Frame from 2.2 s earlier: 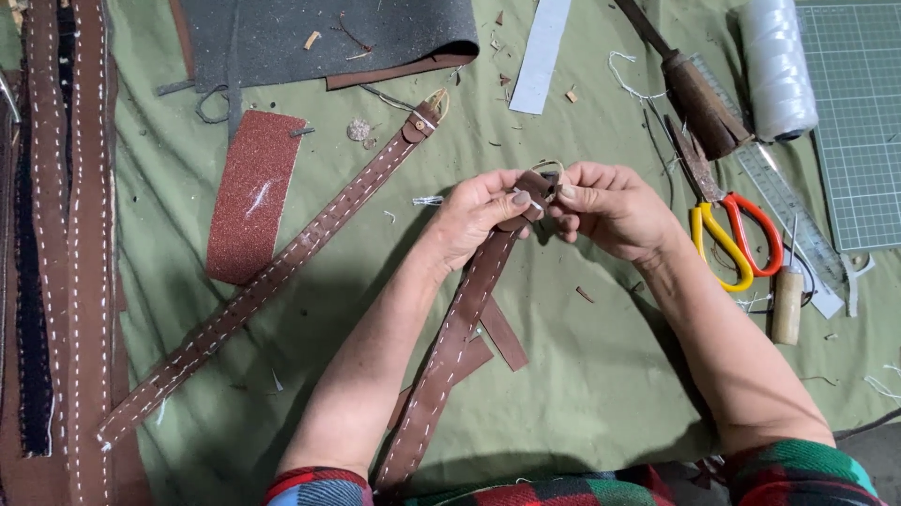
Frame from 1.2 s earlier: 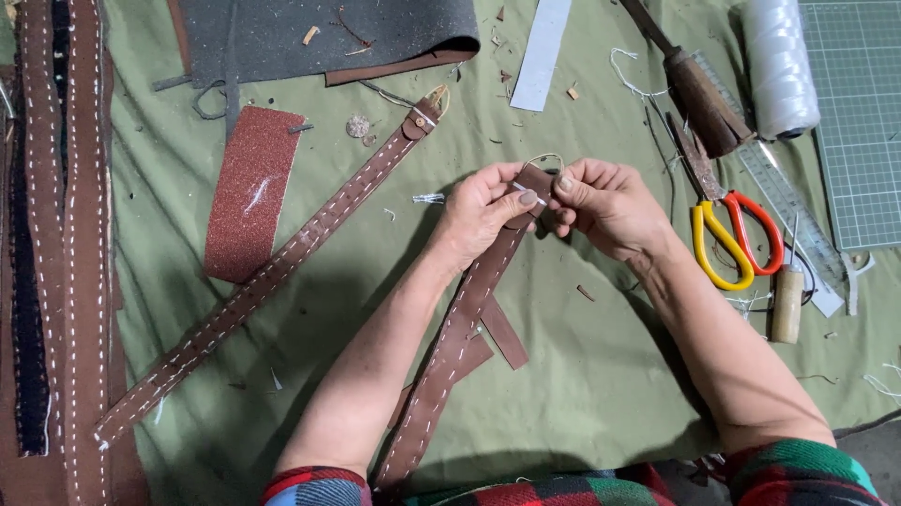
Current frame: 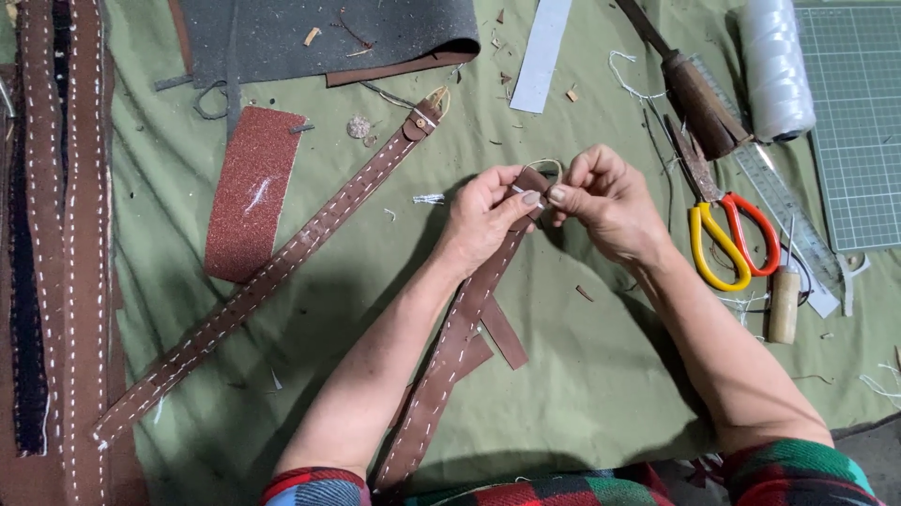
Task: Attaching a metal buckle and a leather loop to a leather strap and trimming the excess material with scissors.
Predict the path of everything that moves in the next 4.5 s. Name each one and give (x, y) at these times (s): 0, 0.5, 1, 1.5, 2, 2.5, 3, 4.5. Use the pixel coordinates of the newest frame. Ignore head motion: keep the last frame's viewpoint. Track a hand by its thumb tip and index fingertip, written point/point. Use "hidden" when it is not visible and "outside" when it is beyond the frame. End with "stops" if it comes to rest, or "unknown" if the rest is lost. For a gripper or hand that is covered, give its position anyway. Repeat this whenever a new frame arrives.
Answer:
brown stitched leather strap with metal buckle: (459, 325) (459, 325) (461, 323) (467, 323) (469, 324) (468, 346) (480, 363) (387, 329)
left hand: (541, 194)/(538, 173) (542, 191)/(537, 171) (538, 192)/(531, 169) (532, 189)/(519, 155) (532, 190)/(512, 147) (535, 213)/(525, 190) (525, 297)/(503, 247) (609, 220)/(608, 166)
right hand: (550, 191)/(571, 181) (552, 184)/(572, 177) (559, 176)/(576, 164) (556, 173)/(560, 165) (570, 159)/(558, 161) (552, 191)/(550, 189) (560, 213)/(570, 224) (627, 178)/(619, 190)

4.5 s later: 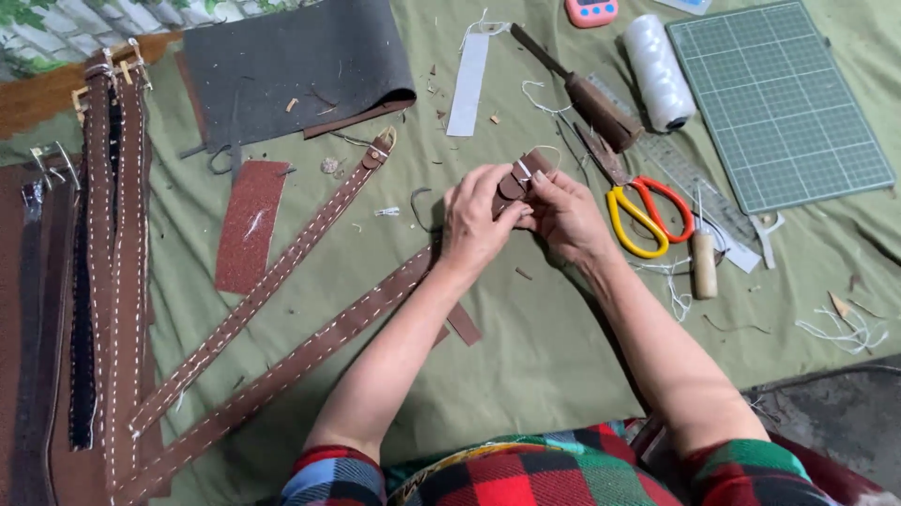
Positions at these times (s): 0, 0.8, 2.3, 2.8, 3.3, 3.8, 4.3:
left hand: (527, 208)/(509, 163) (523, 206)/(501, 162) (523, 203)/(521, 181) (520, 203)/(525, 188) (504, 185)/(501, 177) (521, 191)/(512, 171) (512, 189)/(504, 167)
right hand: (534, 173)/(533, 184) (533, 179)/(533, 189) (532, 167)/(530, 166) (540, 171)/(540, 167) (538, 177)/(535, 172) (541, 171)/(546, 154) (510, 191)/(517, 181)

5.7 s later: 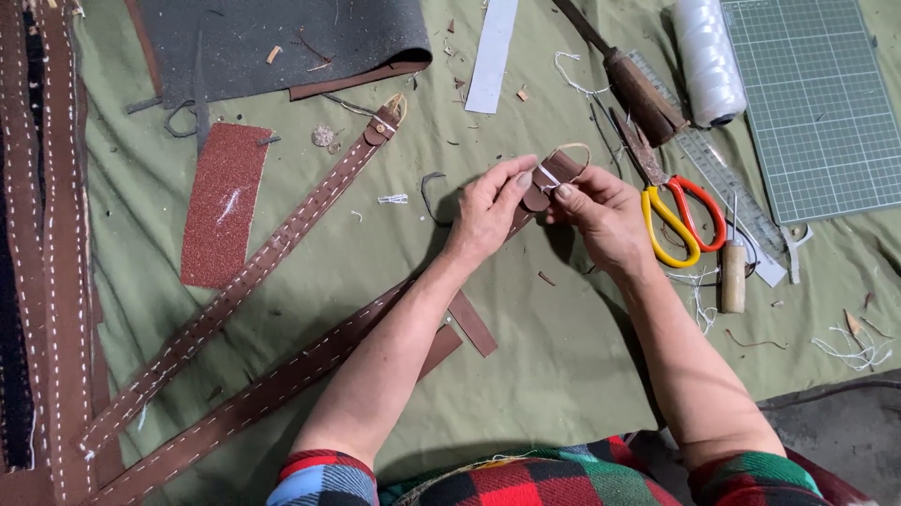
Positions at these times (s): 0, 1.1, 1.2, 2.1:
left hand: (526, 173)/(531, 156) (537, 207)/(523, 154) (538, 210)/(527, 157) (536, 201)/(527, 161)

